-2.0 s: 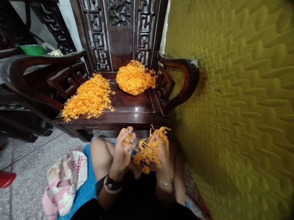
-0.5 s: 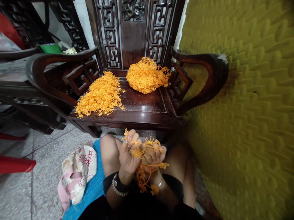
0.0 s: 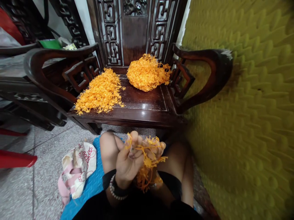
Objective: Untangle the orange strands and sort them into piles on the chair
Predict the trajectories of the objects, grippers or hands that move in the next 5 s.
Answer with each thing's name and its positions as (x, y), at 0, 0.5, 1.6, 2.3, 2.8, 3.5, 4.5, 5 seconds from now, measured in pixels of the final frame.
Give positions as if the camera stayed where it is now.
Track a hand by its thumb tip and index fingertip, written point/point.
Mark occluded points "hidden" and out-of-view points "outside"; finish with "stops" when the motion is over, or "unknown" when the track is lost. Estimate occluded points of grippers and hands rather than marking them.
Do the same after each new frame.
branched orange strand: (148, 162) (152, 170) (156, 139) (142, 166) (151, 161) (146, 170) (147, 147) (139, 160)
small clump of orange bits: (130, 144) (39, 139) (126, 136) (79, 133) (86, 131) (94, 128) (131, 146) (112, 139)
left hand: (129, 136)/(127, 145) (28, 144)/(51, 144) (125, 128)/(128, 125) (80, 126)/(85, 130) unknown

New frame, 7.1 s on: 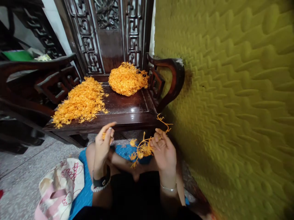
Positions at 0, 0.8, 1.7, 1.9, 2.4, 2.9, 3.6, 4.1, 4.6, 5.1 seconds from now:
branched orange strand: (146, 147) (136, 144) (134, 147) (132, 150) (127, 153) (133, 163) (146, 155) (143, 144) (129, 153) (127, 158)
small clump of orange bits: (104, 136) (116, 140) (120, 143) (119, 139) (110, 138) (119, 122) (126, 108) stops
left hand: (112, 129)/(115, 123) (124, 137)/(124, 139) (118, 131)/(129, 139) (128, 139)/(128, 135) (115, 130)/(113, 142) unknown
right hand: (162, 130)/(157, 130) (151, 133)/(145, 131) (134, 140)/(135, 143) (136, 138)/(137, 143) (126, 150)/(133, 163) (135, 154)/(142, 169) (151, 141)/(153, 153) (147, 134)/(144, 138) (130, 142)/(132, 153) (129, 150)/(130, 162)

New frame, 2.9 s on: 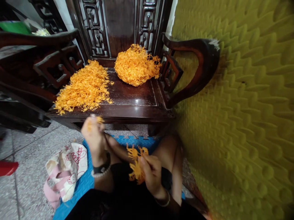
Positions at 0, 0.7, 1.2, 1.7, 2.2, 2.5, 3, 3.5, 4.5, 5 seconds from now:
branched orange strand: (137, 164) (152, 156) (149, 144) (134, 153) (131, 159) (131, 160) (134, 163) (148, 178) (150, 174) (156, 163)
small clump of orange bits: (124, 115) (132, 100) stops
right hand: (140, 155)/(146, 171) (159, 142)/(159, 154) (155, 134)/(150, 137) (135, 140)/(136, 152) (134, 150)/(134, 162) (133, 152)/(132, 164) (138, 150)/(139, 163) (164, 158)/(160, 172) (157, 156)/(161, 172) (162, 135)/(161, 151)

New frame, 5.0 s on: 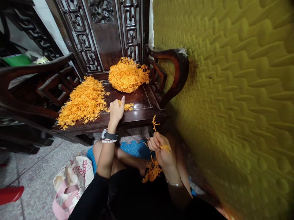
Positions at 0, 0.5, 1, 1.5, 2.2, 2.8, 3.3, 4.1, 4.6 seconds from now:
branched orange strand: (154, 158) (157, 156) (157, 146) (159, 147) (159, 148) (158, 151) (159, 142) (169, 161) (160, 145)
small clump of orange bits: (128, 107) (128, 107) (128, 107) (131, 105) (127, 106) (134, 105) (131, 107) stops
left hand: (123, 98)/(124, 105) (116, 96)/(124, 98) (124, 113)/(115, 105) (136, 109)/(125, 100) (114, 109)/(110, 105) (138, 107)/(136, 103) (140, 117)/(144, 113) unknown
right hand: (156, 132)/(158, 146) (159, 131)/(160, 145) (164, 123)/(160, 134) (166, 125)/(163, 135) (166, 128)/(164, 137) (163, 130)/(160, 141) (169, 125)/(166, 129) (209, 142)/(200, 142) (187, 123)/(188, 126)

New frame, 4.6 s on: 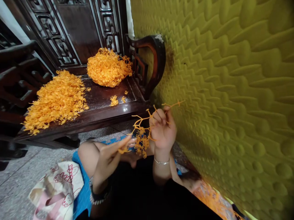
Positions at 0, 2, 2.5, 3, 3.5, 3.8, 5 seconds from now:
branched orange strand: (144, 133) (111, 150) (105, 123) (114, 126) (113, 123) (123, 121) (128, 123)
right hand: (168, 108)/(169, 110) (149, 168)/(143, 169) (148, 130)/(136, 131) (121, 130)/(122, 131) (122, 126)/(121, 126) (122, 125)/(113, 126) (128, 122)/(129, 132)

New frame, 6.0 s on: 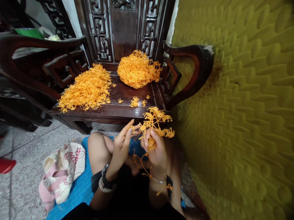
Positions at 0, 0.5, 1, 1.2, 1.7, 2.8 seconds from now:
branched orange strand: (155, 127) (146, 131) (144, 131) (145, 130) (159, 133) (143, 137)
left hand: (132, 130)/(133, 121) (139, 140)/(138, 146) (133, 136)/(138, 148) (138, 140)/(139, 150) (123, 136)/(123, 150) (128, 134)/(135, 133)
right hand: (151, 129)/(148, 140) (143, 134)/(145, 150) (137, 132)/(136, 136) (140, 132)/(140, 140) (160, 127)/(158, 136) (138, 139)/(139, 153)

